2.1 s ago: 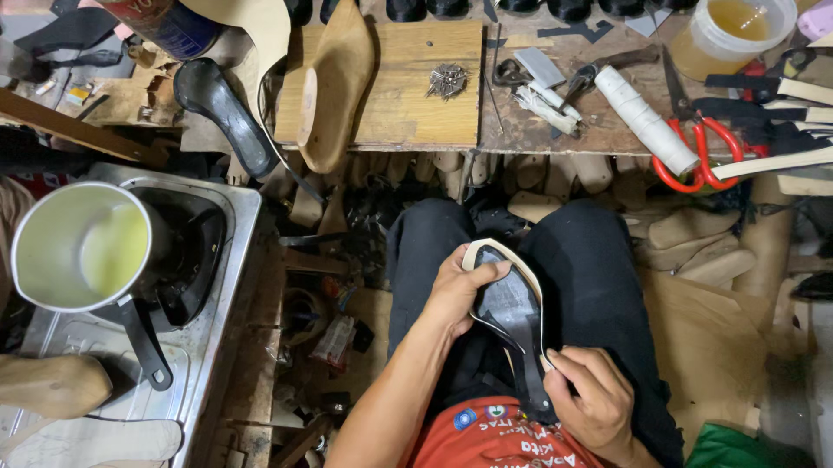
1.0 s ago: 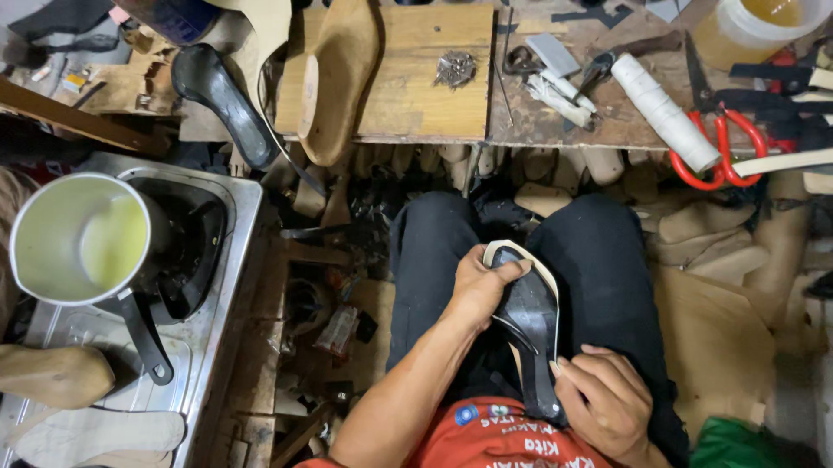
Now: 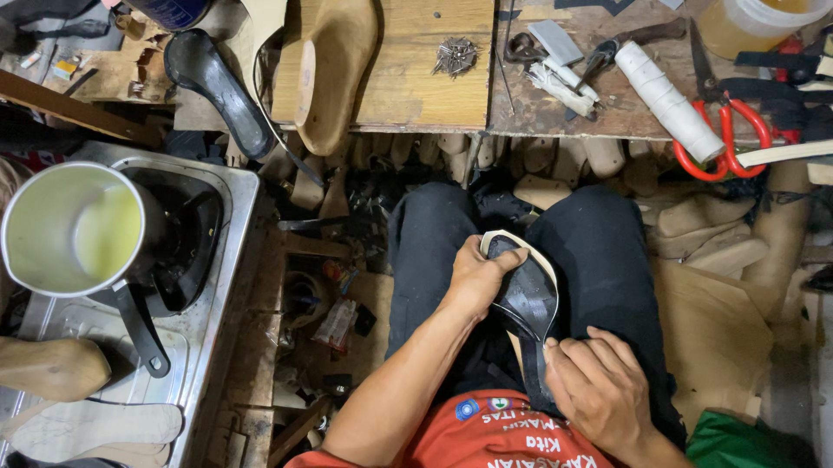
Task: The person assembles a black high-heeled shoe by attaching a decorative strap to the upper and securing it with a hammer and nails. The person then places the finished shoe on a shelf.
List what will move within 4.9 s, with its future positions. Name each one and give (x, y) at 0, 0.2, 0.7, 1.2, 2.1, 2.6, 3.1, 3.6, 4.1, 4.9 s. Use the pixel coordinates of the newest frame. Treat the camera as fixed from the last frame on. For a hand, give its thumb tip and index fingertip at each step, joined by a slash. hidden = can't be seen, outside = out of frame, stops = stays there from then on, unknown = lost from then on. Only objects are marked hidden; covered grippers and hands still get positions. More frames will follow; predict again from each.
black high-heeled shoe on wooden last: (530, 320) (531, 317) (532, 314) (535, 315) (530, 317) (533, 316) (531, 317) (537, 315) (536, 317) (519, 297)
hammer with white wrapped handle: (657, 92) (657, 92) (657, 92) (657, 92) (657, 92) (657, 92) (660, 91) (626, 427) (661, 373) (647, 79)
left hand: (524, 248)/(506, 241) (524, 247)/(506, 238) (526, 247)/(508, 238) (531, 247)/(509, 236) (511, 254)/(509, 242) (513, 247)/(514, 237) (511, 244)/(514, 237) (519, 242)/(519, 233) (518, 251)/(519, 237) (474, 233)/(486, 204)
right hand: (550, 360)/(551, 341) (552, 356)/(552, 339) (557, 355)/(558, 339) (558, 351)/(559, 343) (560, 351)/(570, 345) (643, 186)/(663, 172) (660, 115)/(674, 75) (607, 375)/(616, 356) (635, 361)/(643, 330) (580, 255)/(569, 234)

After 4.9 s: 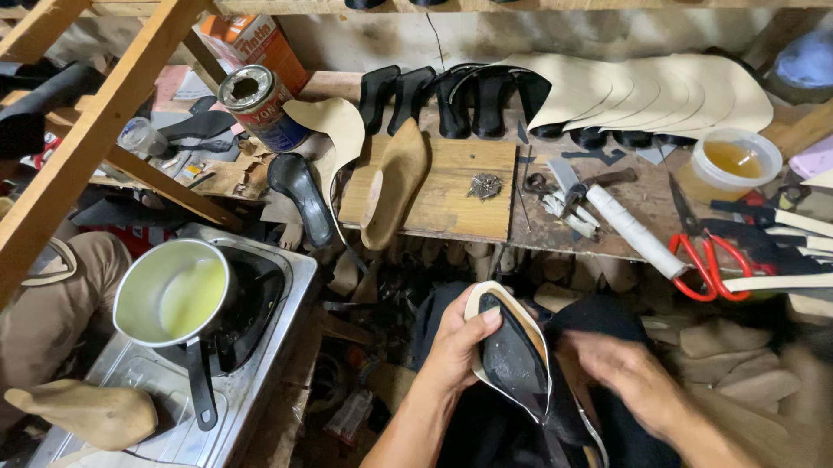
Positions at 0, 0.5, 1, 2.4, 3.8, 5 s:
black high-heeled shoe on wooden last: (531, 380) (568, 377) (592, 410) (550, 375) (533, 385) (558, 363)
pincers with white taped handles: (560, 204) (560, 204) (560, 204) (560, 204) (560, 204) (607, 361)
left hand: (495, 320)/(505, 299) (546, 328)/(536, 306) (570, 363)/(571, 340) (498, 309)/(498, 313) (525, 352)/(525, 336) (564, 345)/(561, 313)
right hand: (591, 357)/(581, 337) (594, 439)/(606, 419) (628, 338)/(609, 330) (563, 444)/(587, 390) (618, 204)/(605, 183) (627, 385)/(598, 362)

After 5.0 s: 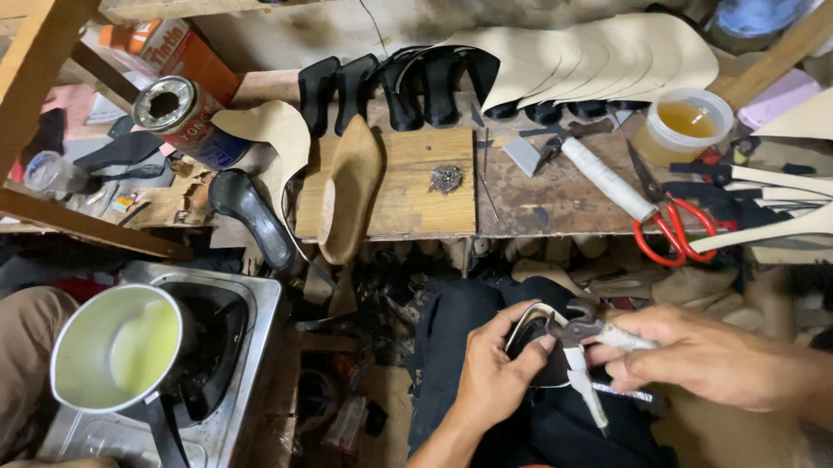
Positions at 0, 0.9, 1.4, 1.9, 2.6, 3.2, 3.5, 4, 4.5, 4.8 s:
black high-heeled shoe on wooden last: (544, 361) (561, 392) (554, 378) (565, 387) (573, 397) (567, 388) (567, 393) (563, 393) (567, 399) (552, 393)
pincers with white taped handles: (592, 348) (644, 379) (616, 370) (634, 375) (627, 379) (605, 374) (603, 382) (597, 386) (613, 396) (595, 395)
left hand: (548, 341)/(540, 308) (568, 393)/(569, 353) (566, 384)/(562, 325) (559, 368)/(559, 330) (575, 375)/(574, 338) (567, 363)/(560, 323) (557, 371)/(564, 326) (554, 370)/(559, 327) (535, 390)/(548, 348) (543, 343)/(551, 340)
right hand: (615, 375)/(583, 353) (631, 389)/(647, 392) (608, 381)/(610, 385) (627, 385)/(631, 378) (631, 384)/(626, 391) (594, 378)/(607, 373) (591, 388)/(605, 383) (590, 391)/(599, 391) (600, 404)/(607, 405) (580, 402)/(598, 403)

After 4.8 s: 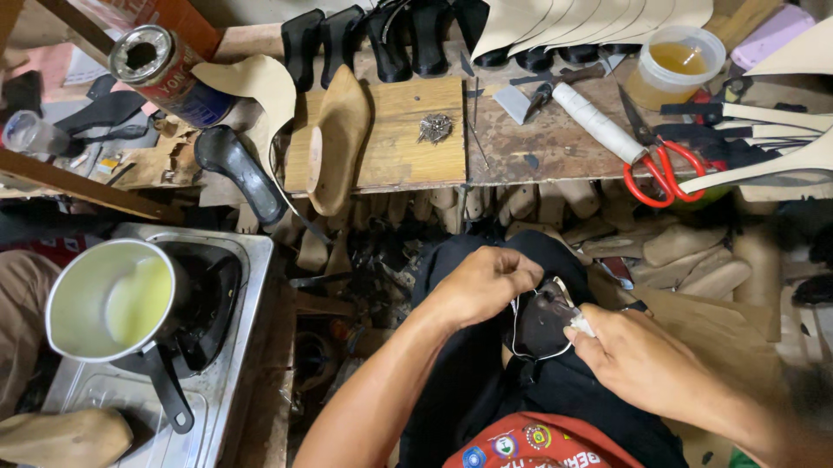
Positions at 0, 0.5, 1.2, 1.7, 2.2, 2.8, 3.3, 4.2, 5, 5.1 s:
black high-heeled shoe on wooden last: (540, 328) (540, 325) (530, 318) (529, 311) (518, 305) (508, 275) (525, 280) (548, 338) (536, 325) (531, 314)
pincers with white taped handles: (581, 325) (584, 334) (561, 307) (610, 342) (579, 184) (555, 124) stops
left hand: (532, 280)/(540, 278) (521, 296)/(526, 266) (514, 297)/(520, 255) (511, 291)/(514, 249) (500, 280)/(495, 256) (446, 214)/(467, 195) (493, 253)/(489, 248) (499, 314)/(499, 322) (475, 296)/(557, 290) (490, 287)/(515, 260)
right hand: (567, 332)/(584, 334) (568, 334)/(581, 350) (556, 313)/(562, 304) (578, 337)/(576, 322) (575, 197)/(576, 176) (548, 257)/(525, 250) (564, 317)/(571, 293) (593, 307)/(587, 298) (568, 285)/(545, 280) (552, 236)/(538, 220)

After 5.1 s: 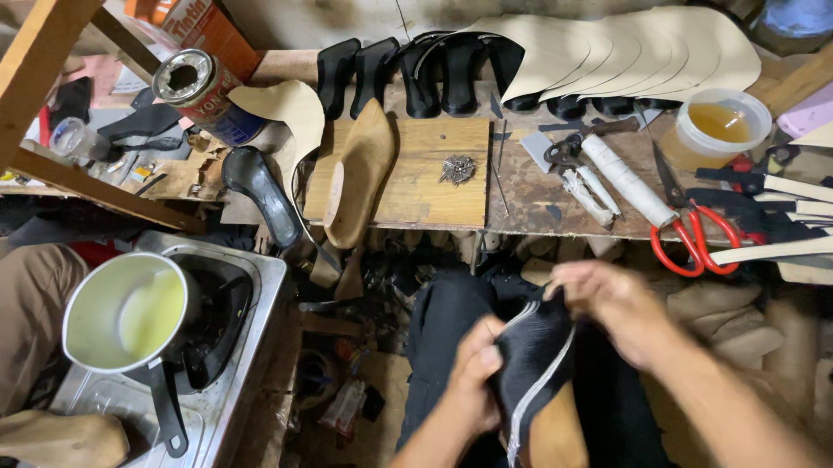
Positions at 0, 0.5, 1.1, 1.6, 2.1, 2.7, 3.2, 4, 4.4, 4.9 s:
black high-heeled shoe on wooden last: (539, 383) (530, 316) (528, 325) (526, 320) (533, 324) (538, 327) (534, 325) (535, 326) (540, 326) (543, 331)
pincers with white taped handles: (582, 185) (588, 174) (603, 341) (613, 335) (608, 343) (609, 378) (607, 350) (634, 352) (599, 348) (611, 357)
left hand: (497, 358)/(526, 325) (580, 361)/(567, 318) (565, 370)/(566, 329) (568, 365)/(567, 326) (574, 367)/(570, 332) (534, 361)/(541, 313) (533, 362)/(537, 323) (534, 365)/(529, 331) (534, 364)/(530, 332) (548, 368)/(543, 323)
right hand: (568, 298)/(555, 278) (583, 188)/(592, 158) (611, 353)/(599, 343) (601, 348)/(624, 369) (593, 348)/(606, 368) (606, 381)/(602, 388) (595, 347)/(604, 376) (621, 339)/(616, 347) (589, 353)/(598, 384) (595, 358)/(607, 388)

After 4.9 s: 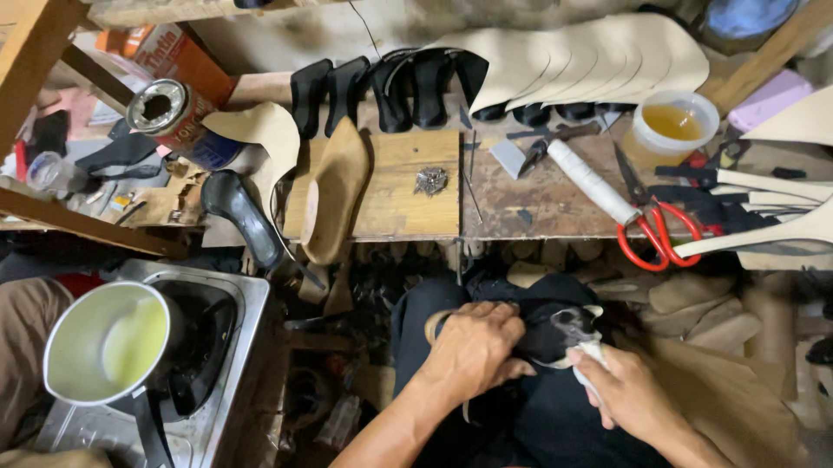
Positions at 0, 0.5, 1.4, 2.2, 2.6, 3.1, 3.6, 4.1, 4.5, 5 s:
black high-heeled shoe on wooden last: (518, 333) (538, 308) (478, 306) (471, 365) (478, 396) (475, 384) (487, 357) (496, 359) (492, 348) (495, 337)
pincers with white taped handles: (587, 354) (649, 361) (551, 389) (489, 435) outside (494, 448) (498, 439) (514, 449) (506, 426) (510, 425)
left hand: (525, 368)/(518, 325) (533, 296)/(522, 269) (432, 301)/(423, 280) (434, 413)/(429, 383) (448, 461)/(451, 436) (444, 428)/(436, 397) (462, 407)/(460, 372) (473, 424)/(472, 389) (460, 399)/(460, 365) (475, 390)/(474, 351)
right hand: (572, 355)/(586, 384) (643, 359)/(619, 369) (541, 390)/(529, 382) (490, 450)/(475, 426) outside/(505, 442) (486, 457)/(484, 427) (494, 457)/(484, 434) (518, 463)/(502, 440) (499, 434)/(500, 406) (503, 431)/(494, 431)

